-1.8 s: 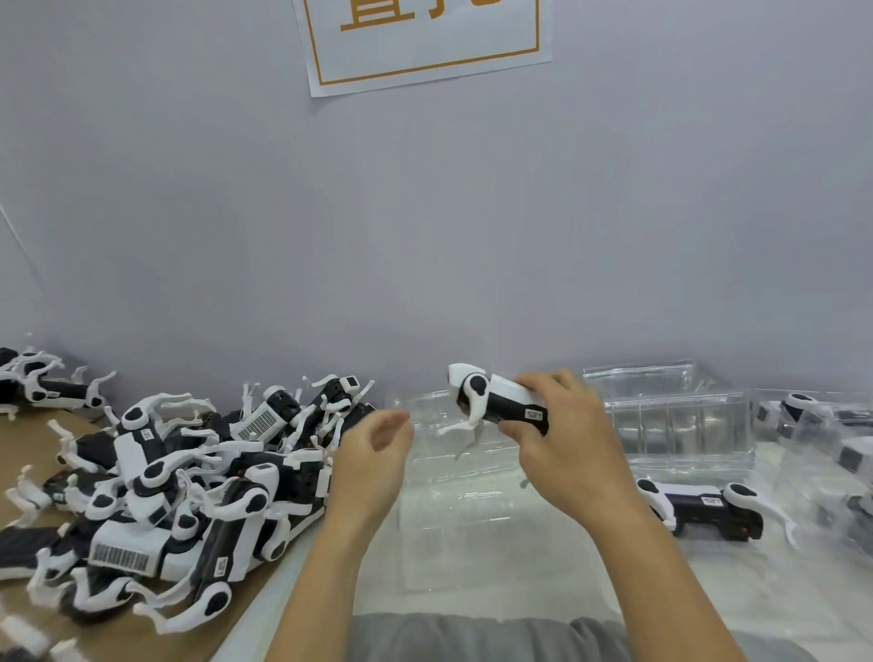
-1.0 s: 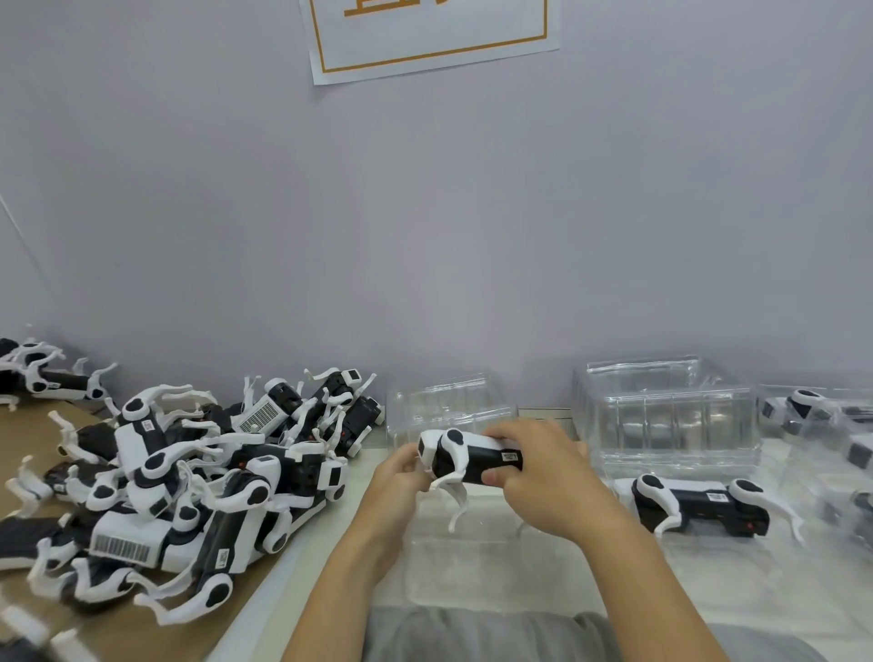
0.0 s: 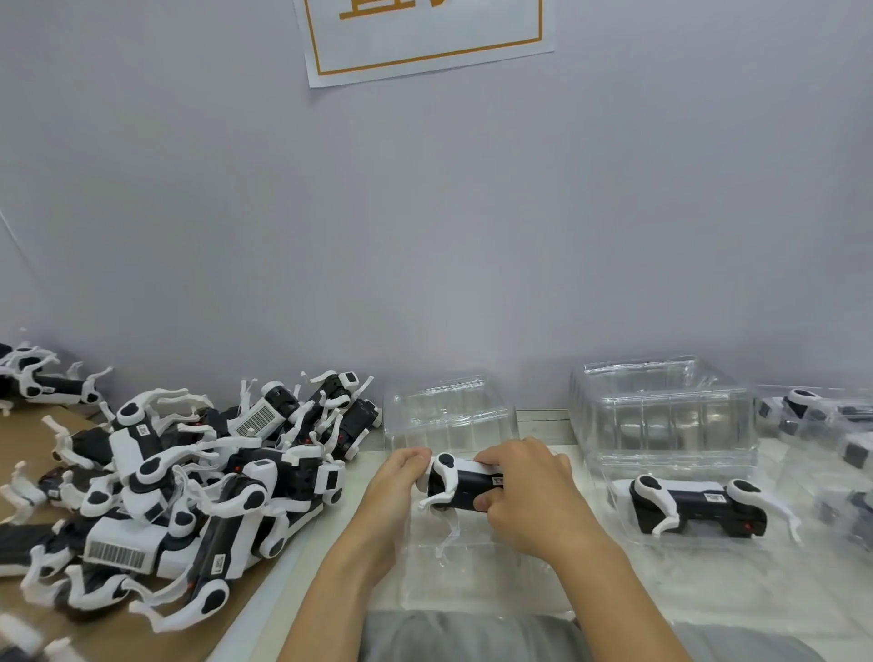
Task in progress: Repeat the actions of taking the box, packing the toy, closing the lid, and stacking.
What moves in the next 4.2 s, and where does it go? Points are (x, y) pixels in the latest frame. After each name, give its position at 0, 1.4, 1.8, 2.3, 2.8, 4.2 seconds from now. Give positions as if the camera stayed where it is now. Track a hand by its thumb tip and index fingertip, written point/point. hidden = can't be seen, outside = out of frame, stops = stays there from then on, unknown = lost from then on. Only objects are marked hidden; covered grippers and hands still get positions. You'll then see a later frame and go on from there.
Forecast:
black and white robot dog toy: (475, 485) (476, 489) (477, 489) (474, 502) (467, 505) (488, 508)
left hand: (425, 457)/(439, 462) (425, 462)/(434, 454) (431, 466)/(432, 456) (430, 498)/(433, 469) (425, 500)/(431, 470) (486, 452)/(498, 432)
right hand: (483, 485)/(484, 490) (479, 489)/(460, 453) (480, 486)/(461, 453) (480, 493)/(460, 460) (436, 470)/(435, 443) (555, 472)/(541, 438)

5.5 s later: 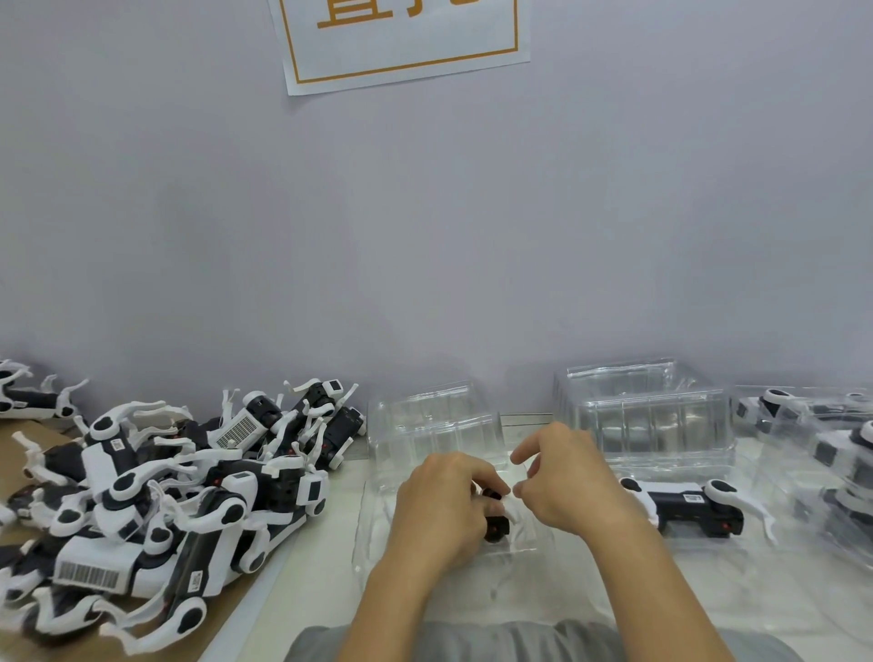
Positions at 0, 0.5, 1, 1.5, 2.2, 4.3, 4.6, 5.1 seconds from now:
black and white robot dog toy: (471, 521) (451, 514) (451, 514) (463, 492) (463, 515) (347, 363) (351, 363) (360, 367)
clear plastic blister box: (453, 532) (454, 521) (456, 520) (463, 494) (459, 517) (328, 378) (329, 377) (338, 380)
left hand: (500, 493)/(506, 483) (370, 451)/(378, 460) (392, 458)/(383, 486) (436, 459)/(413, 437) (501, 576)/(486, 490) (267, 374)/(359, 358) unknown
right hand: (521, 485)/(514, 452) (507, 471)/(510, 444) (516, 473)/(515, 453) (529, 461)/(521, 439) (527, 474)/(520, 459) (440, 374)/(431, 367) (388, 414)/(374, 399) (395, 427)/(387, 423)

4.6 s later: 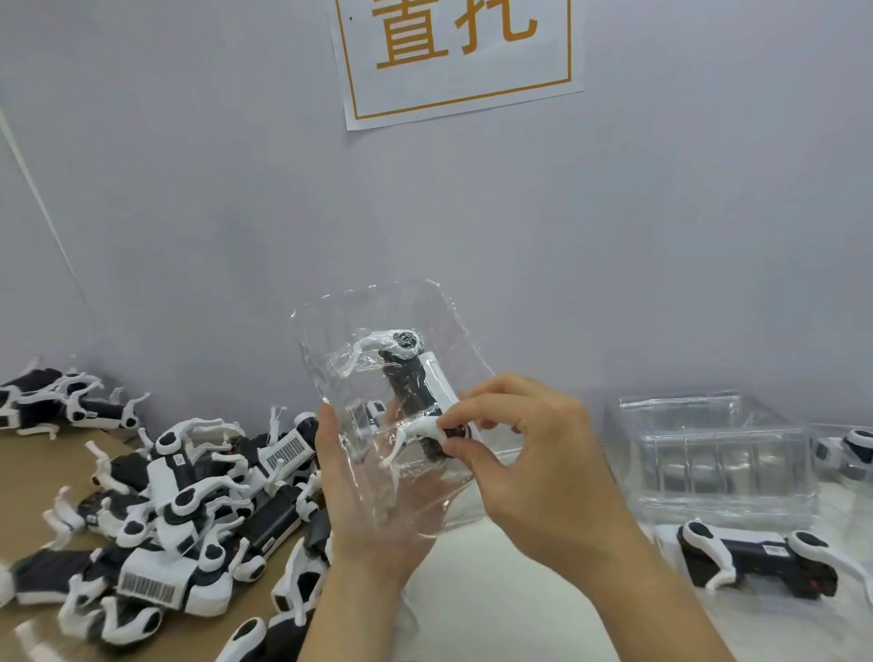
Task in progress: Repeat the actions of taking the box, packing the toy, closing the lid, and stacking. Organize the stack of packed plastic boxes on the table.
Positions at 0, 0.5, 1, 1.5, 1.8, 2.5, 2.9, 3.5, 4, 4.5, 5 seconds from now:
black and white robot dog toy: (413, 392) (422, 396) (451, 407) (506, 437) (497, 433) (521, 462) (552, 417) (658, 451) (778, 486) (773, 498) (775, 496)
clear plastic blister box: (396, 407) (406, 410) (431, 408) (491, 454) (491, 450) (528, 459) (552, 424) (659, 461) (777, 495) (777, 507) (768, 497)
right hand: (446, 444)/(433, 429) (453, 458)/(448, 454) (484, 402)/(478, 411) (510, 381)/(509, 365) (523, 386)/(513, 366) (554, 443)/(572, 385) (609, 419)/(613, 376) (794, 426)/(765, 390) outside outside/(872, 476) outside

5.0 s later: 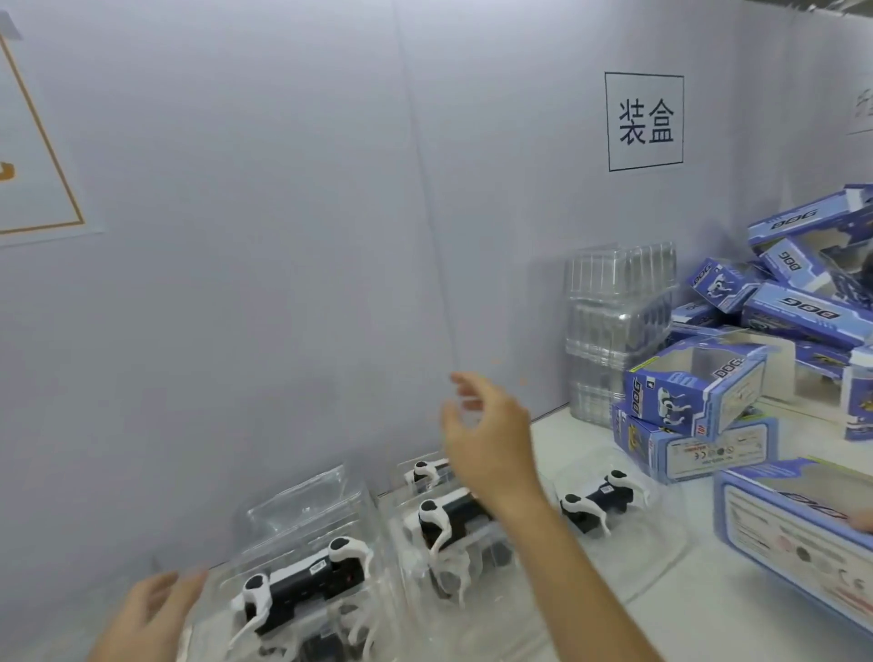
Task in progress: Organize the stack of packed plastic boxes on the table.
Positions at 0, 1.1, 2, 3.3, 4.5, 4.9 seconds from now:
stack of clear plastic trays: (621, 272) (621, 272) (544, 292) (485, 304) (494, 317) (495, 319)
stack of clear plastic trays: (618, 328) (606, 331) (543, 349) (501, 371) (502, 382) (501, 384)
stack of clear plastic trays: (603, 389) (603, 389) (564, 412) (561, 423) (512, 436) (512, 436)
right hand: (443, 401)/(446, 370) (598, 284)/(633, 313) (531, 323)/(580, 324) (550, 413)/(541, 386) (543, 345)/(552, 334) (557, 316)/(566, 309)

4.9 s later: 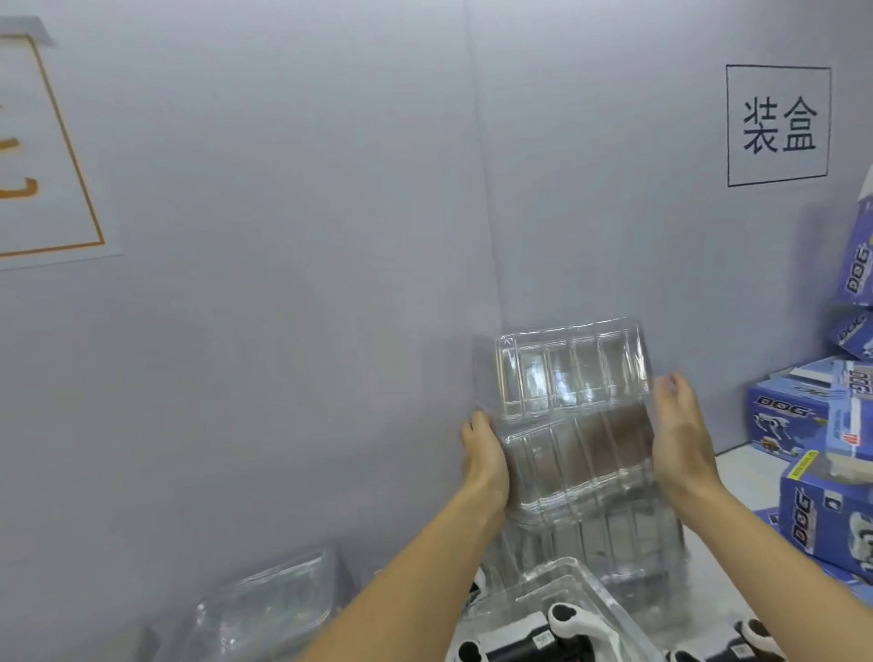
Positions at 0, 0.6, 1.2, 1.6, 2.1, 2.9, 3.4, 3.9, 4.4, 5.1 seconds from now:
stack of clear plastic trays: (570, 369) (523, 340) (2, 612) outside stops
stack of clear plastic trays: (578, 461) (562, 441) stops
robot dog toy packed in clear box: (443, 584) (443, 584) (443, 584) (443, 584) (449, 591) (352, 520) (266, 618) hidden hidden hidden
left hand: (481, 417)/(507, 427) (455, 318)/(449, 341) outside outside (363, 589)/(366, 559) outside/(291, 631) outside outside outside outside
right hand: (663, 376)/(673, 364) (595, 343)/(606, 334) (383, 559)/(384, 539) (417, 615)/(397, 532) (426, 637)/(392, 538) (355, 543)/(345, 441) (322, 613)/(289, 450) outside outside outside

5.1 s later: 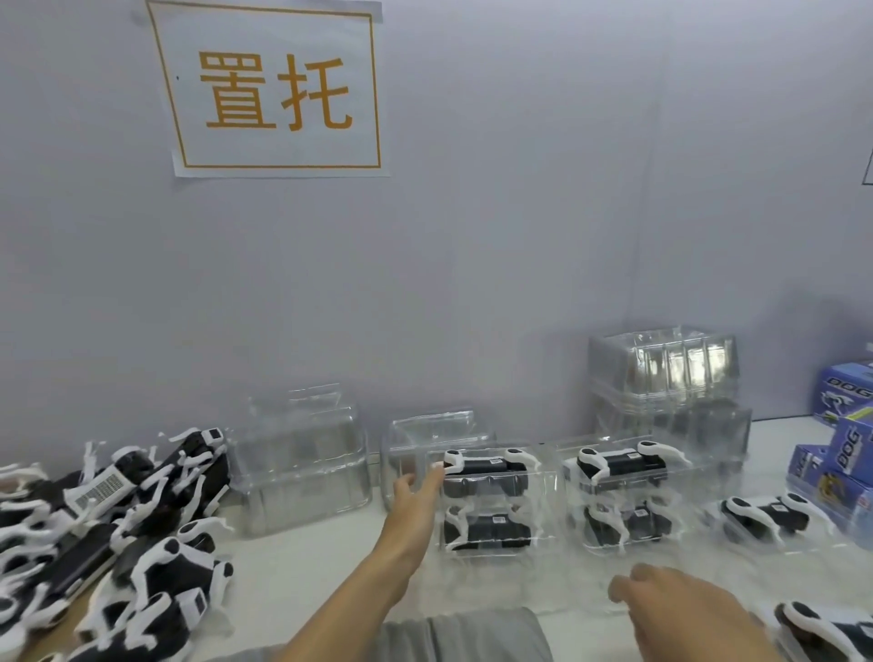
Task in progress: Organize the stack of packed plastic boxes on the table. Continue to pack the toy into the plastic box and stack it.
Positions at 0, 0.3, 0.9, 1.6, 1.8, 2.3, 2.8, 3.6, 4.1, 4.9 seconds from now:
clear plastic blister box: (296, 404) (296, 404) (288, 405) (255, 400) (252, 381) (313, 430) (294, 516) (319, 558) stops
left hand: (436, 459)/(416, 465) (424, 457)/(413, 467) (281, 504)/(296, 497) (279, 497)/(273, 486) (279, 492)/(280, 479) (279, 503)/(281, 485) (219, 482)/(265, 478) (274, 509)/(279, 486) (291, 467)/(299, 462) (196, 535)/(157, 557)
right hand: (626, 603)/(590, 581) (503, 521)/(488, 518) (318, 418)/(315, 386) (280, 394)/(273, 388) (285, 376)/(278, 365) (348, 457)/(338, 438) (313, 550)/(304, 532) (309, 575)/(314, 556) (313, 568)/(315, 567) (310, 570)/(312, 566)

